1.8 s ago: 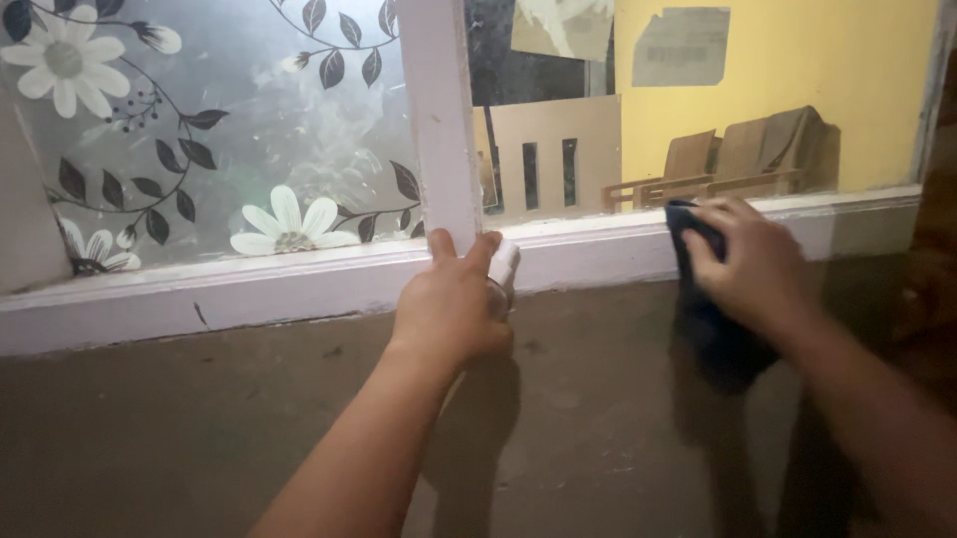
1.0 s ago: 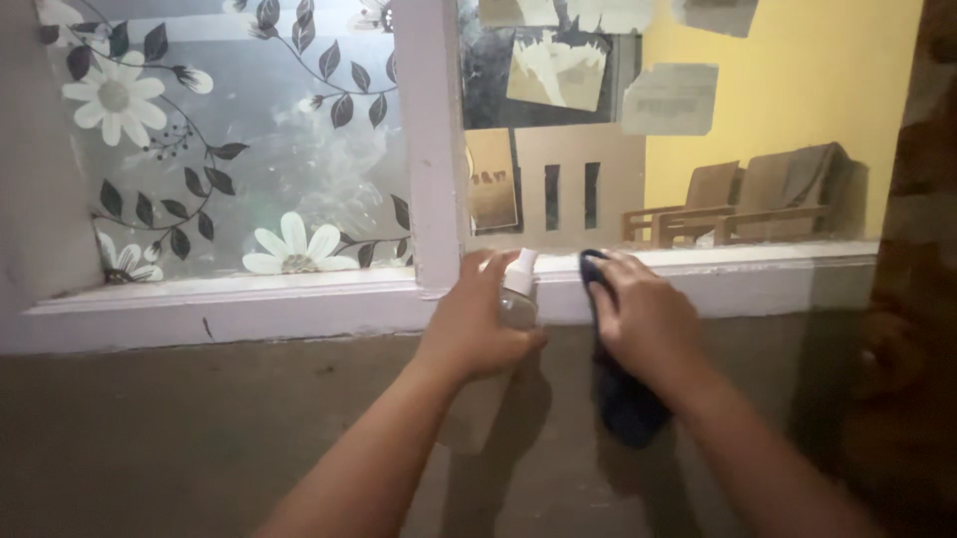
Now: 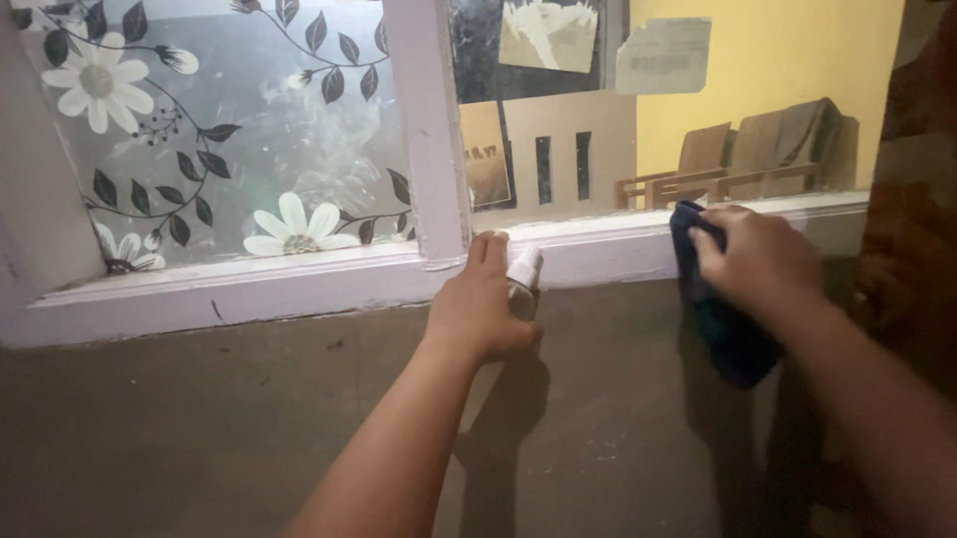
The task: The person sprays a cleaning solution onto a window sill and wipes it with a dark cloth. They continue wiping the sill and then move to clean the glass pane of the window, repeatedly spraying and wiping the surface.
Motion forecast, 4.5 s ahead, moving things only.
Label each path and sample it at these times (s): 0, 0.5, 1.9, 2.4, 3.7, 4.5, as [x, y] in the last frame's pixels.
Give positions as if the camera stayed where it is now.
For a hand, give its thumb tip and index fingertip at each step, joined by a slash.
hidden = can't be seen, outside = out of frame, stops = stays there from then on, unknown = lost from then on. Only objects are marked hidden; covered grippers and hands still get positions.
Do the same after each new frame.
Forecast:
dark blue cloth: [724, 306] [745, 303] [669, 315] [714, 305] [625, 313] [692, 310]
right hand: [692, 238]/[703, 222] [711, 237]/[722, 216] [641, 239]/[651, 233] [683, 225]/[689, 208] [608, 247]/[609, 221] [668, 241]/[668, 211]

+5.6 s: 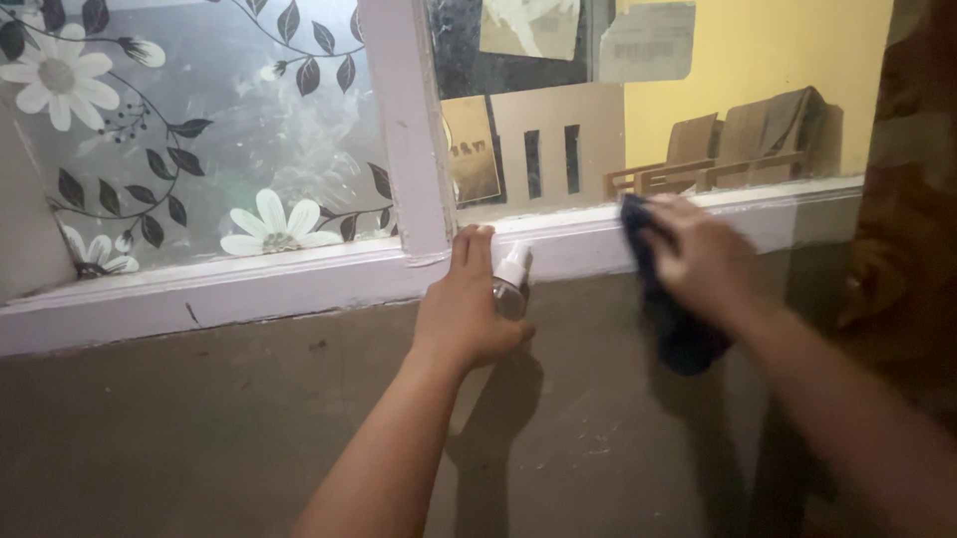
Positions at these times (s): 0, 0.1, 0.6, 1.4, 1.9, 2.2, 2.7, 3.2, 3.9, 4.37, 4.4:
dark blue cloth: [671, 303] [711, 293] [706, 301] [681, 305] [680, 303] [619, 319] [627, 312] [685, 310] [620, 314] [652, 311] [635, 311]
right hand: [649, 237]/[645, 207] [683, 226]/[685, 201] [668, 238]/[664, 211] [664, 228]/[664, 203] [655, 242]/[659, 215] [588, 258]/[586, 227] [594, 242]/[591, 216] [650, 227]/[662, 203] [595, 264]/[600, 219] [627, 254]/[630, 216] [614, 256]/[616, 218]

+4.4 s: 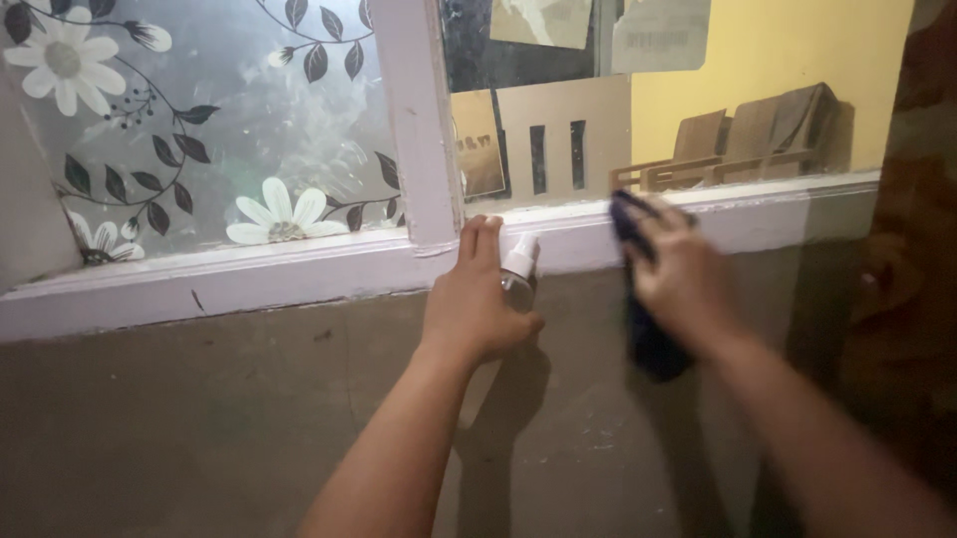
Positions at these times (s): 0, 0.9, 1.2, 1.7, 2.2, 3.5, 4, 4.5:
dark blue cloth: [646, 305] [721, 288] [622, 303] [677, 303] [686, 299] [661, 305] [646, 305] [630, 309]
right hand: [625, 248]/[627, 209] [679, 222]/[693, 193] [599, 224]/[610, 203] [662, 229]/[667, 201] [680, 223]/[685, 212] [617, 252]/[627, 217] [599, 253]/[614, 215] [586, 247]/[596, 214]

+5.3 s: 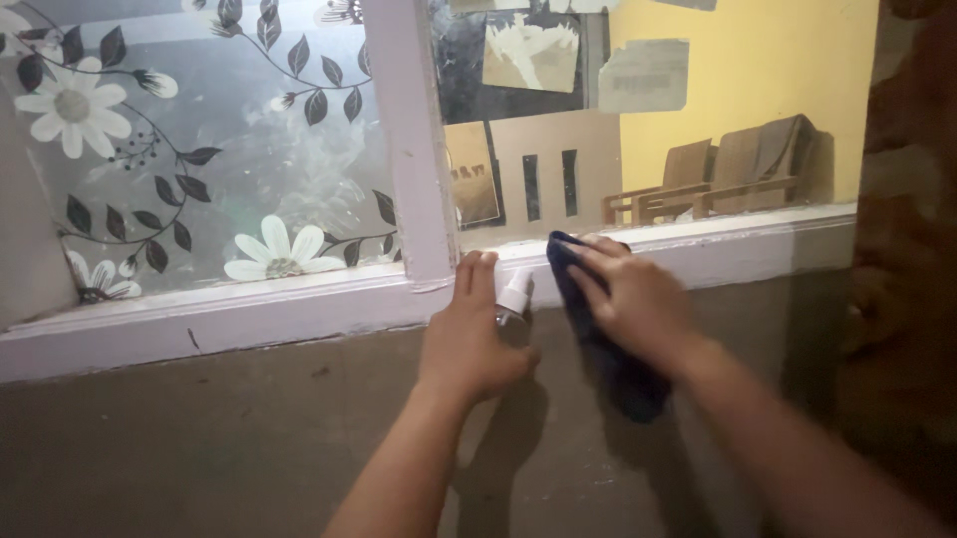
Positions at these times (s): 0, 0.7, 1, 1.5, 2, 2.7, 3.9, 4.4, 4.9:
dark blue cloth: [612, 338] [632, 338] [676, 329] [708, 317] [698, 324] [695, 325] [690, 322] [682, 327] [641, 335]
right hand: [574, 273]/[572, 249] [599, 272]/[596, 247] [656, 253]/[660, 230] [673, 250]/[677, 226] [663, 254]/[663, 229] [667, 255]/[671, 233] [655, 254]/[659, 227] [645, 260]/[648, 234] [606, 270]/[603, 243]

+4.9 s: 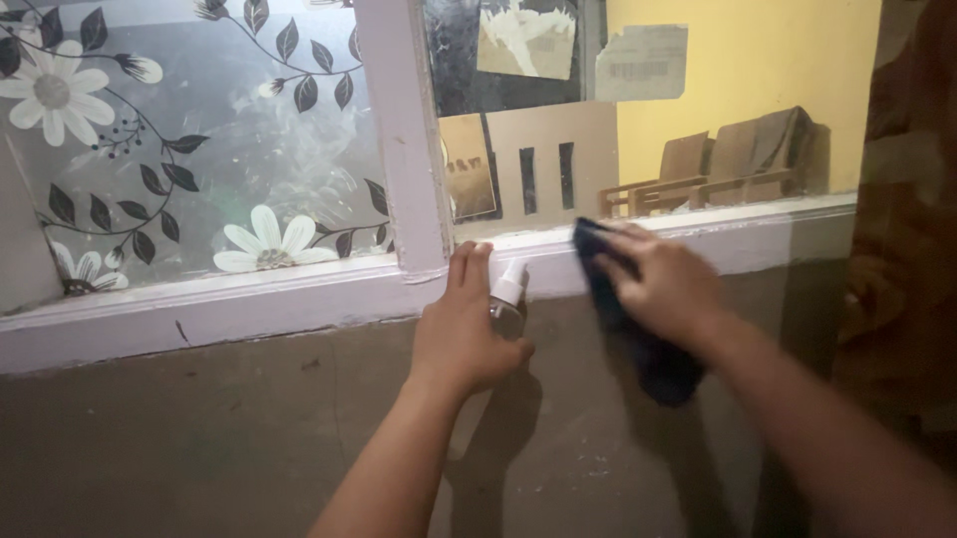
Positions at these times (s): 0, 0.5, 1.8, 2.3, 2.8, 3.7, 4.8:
dark blue cloth: [640, 326] [618, 329] [675, 320] [614, 332] [599, 330] [684, 319] [646, 329]
right hand: [605, 261]/[601, 233] [586, 263]/[585, 235] [643, 254]/[646, 226] [583, 267]/[579, 237] [588, 264]/[590, 236] [655, 255]/[660, 226] [619, 262]/[618, 237]

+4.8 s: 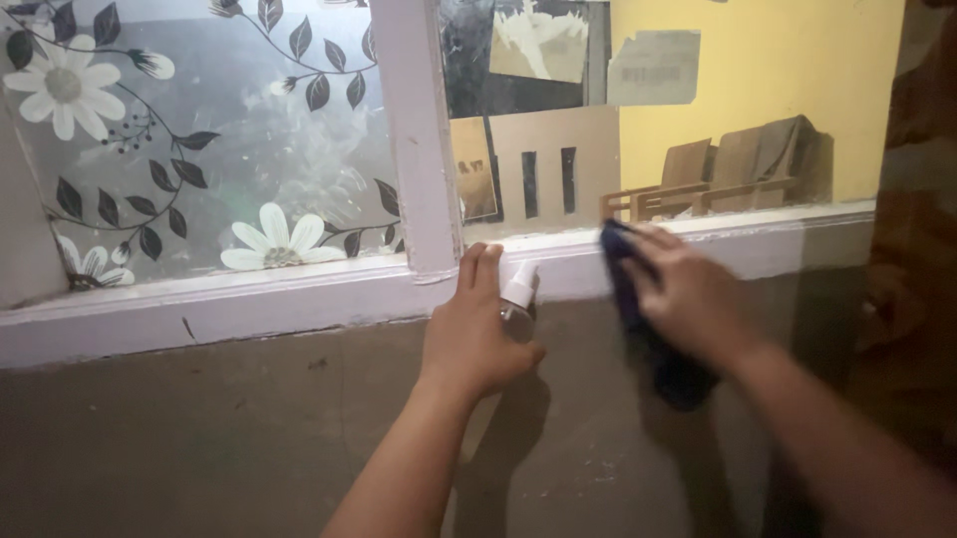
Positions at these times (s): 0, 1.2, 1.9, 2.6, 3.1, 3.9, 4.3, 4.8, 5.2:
dark blue cloth: [656, 332] [696, 321] [692, 294] [643, 336] [645, 328] [728, 325] [690, 323] [732, 326] [754, 314]
right hand: [630, 263]/[629, 238] [673, 258]/[669, 221] [689, 260]/[705, 240] [646, 311]/[642, 271] [644, 279]/[651, 249] [722, 276]/[710, 239] [691, 271]/[678, 235] [728, 257]/[704, 230] [754, 259]/[734, 216]

